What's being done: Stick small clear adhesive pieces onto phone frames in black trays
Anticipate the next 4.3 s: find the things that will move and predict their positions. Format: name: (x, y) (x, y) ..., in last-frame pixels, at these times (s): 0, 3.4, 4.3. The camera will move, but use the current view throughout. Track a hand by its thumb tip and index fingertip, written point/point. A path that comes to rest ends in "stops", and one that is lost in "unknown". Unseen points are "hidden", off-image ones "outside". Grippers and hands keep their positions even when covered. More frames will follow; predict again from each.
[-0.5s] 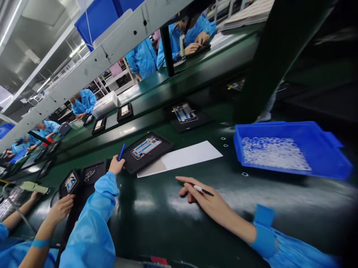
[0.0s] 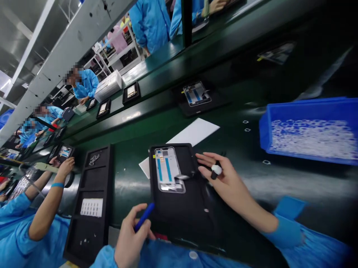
black tray with phone frame: (178, 186) (174, 199) (168, 192)
blue pen-shaped tool: (143, 218) (128, 177) (141, 166)
black tweezers with white wrap: (215, 170) (190, 171) (188, 173)
left hand: (144, 212)/(138, 198) (135, 166)/(147, 174) (150, 165)/(148, 168)
right hand: (200, 166)/(202, 155) (172, 168)/(178, 165) (170, 170)/(171, 163)

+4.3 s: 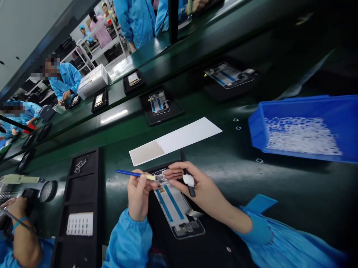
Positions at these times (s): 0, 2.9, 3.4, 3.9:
blue pen-shaped tool: (135, 174) hidden (91, 196) (118, 207)
black tweezers with white wrap: (189, 181) hidden hidden (139, 203)

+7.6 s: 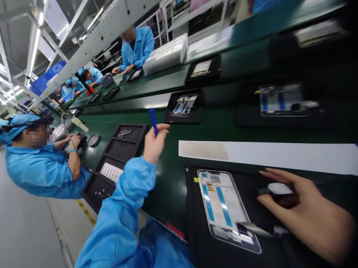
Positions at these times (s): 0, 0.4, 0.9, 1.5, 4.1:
black tray with phone frame: (185, 106) (185, 106) (185, 106) (185, 106) (177, 96)
black tray with phone frame: (280, 103) (280, 103) (280, 103) (280, 103) (224, 98)
blue pen-shaped tool: (154, 124) (125, 125) (129, 132) (132, 131) (156, 104)
black tweezers with white wrap: (278, 190) (277, 179) (278, 179) (277, 177) (252, 110)
left hand: (162, 131)/(165, 127) (126, 132)/(126, 130) (124, 134)/(126, 132) (131, 133)/(129, 131) (166, 108)/(163, 106)
right hand: (258, 189)/(262, 172) (257, 172)/(258, 163) (257, 173)/(258, 164) (258, 174)/(258, 165) (250, 109)/(256, 106)

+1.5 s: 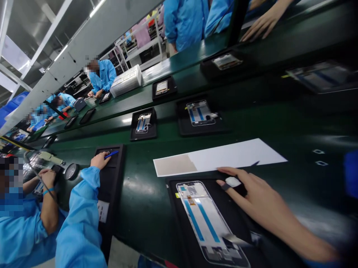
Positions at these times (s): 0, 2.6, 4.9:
black tray with phone frame: (200, 116) (176, 118) hidden
blue pen-shaped tool: (111, 155) (128, 125) (136, 175)
black tweezers with white wrap: (235, 181) (200, 123) hidden
left hand: (110, 157)/(108, 155) (137, 128)/(135, 126) (157, 185)/(153, 177)
right hand: (222, 181)/(219, 171) (198, 122)/(201, 119) unknown

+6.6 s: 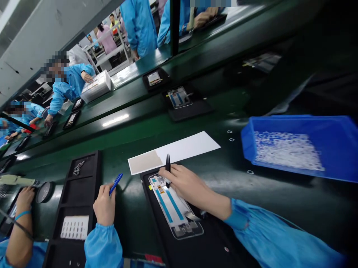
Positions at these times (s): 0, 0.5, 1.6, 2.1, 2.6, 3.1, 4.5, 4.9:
blue pen-shaped tool: (115, 185) (112, 188) (145, 204) (117, 210) (127, 211) (133, 213) (129, 193) (147, 186)
black tweezers with white wrap: (168, 171) (168, 173) (167, 186) (170, 191) (168, 194) (173, 189) (297, 144) (181, 177)
left hand: (112, 189)/(112, 185) (113, 189)/(112, 186) (148, 193)/(152, 193) (125, 203)/(139, 201) (138, 199)/(147, 205) (146, 199)/(146, 199) (145, 191)/(136, 188) (158, 187)/(156, 184)
right hand: (176, 178)/(159, 174) (174, 181)/(161, 176) (153, 193)/(155, 186) (153, 193)/(157, 187) (152, 196)/(154, 188) (158, 188)/(161, 182) (267, 143)/(273, 135) (185, 182)/(170, 178)

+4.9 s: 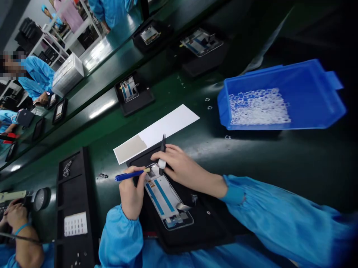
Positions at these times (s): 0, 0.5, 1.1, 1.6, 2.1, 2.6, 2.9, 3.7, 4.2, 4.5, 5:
blue pen-shaped tool: (132, 175) (136, 170) (140, 169) (144, 168) (142, 181) (161, 179) (149, 154) (148, 154) (148, 161) stops
black tweezers with white wrap: (162, 158) (163, 160) (163, 161) (164, 162) (164, 162) (179, 136) (155, 127) (163, 128) (171, 159) stops
left hand: (143, 173)/(140, 170) (147, 168)/(145, 166) (148, 168)/(147, 165) (150, 168)/(150, 165) (137, 176)/(142, 175) (145, 179)/(153, 170) (144, 157)/(144, 148) (140, 157)/(144, 148) (149, 164)/(148, 170) (149, 165)/(148, 171) (149, 167)/(150, 169)
right hand: (166, 162)/(152, 162) (167, 165)/(153, 164) (166, 166)/(154, 163) (166, 166)/(153, 163) (167, 164)/(155, 164) (169, 133)/(163, 134) (146, 132)/(150, 134) (149, 130)/(158, 133) (155, 160)/(162, 166) stops

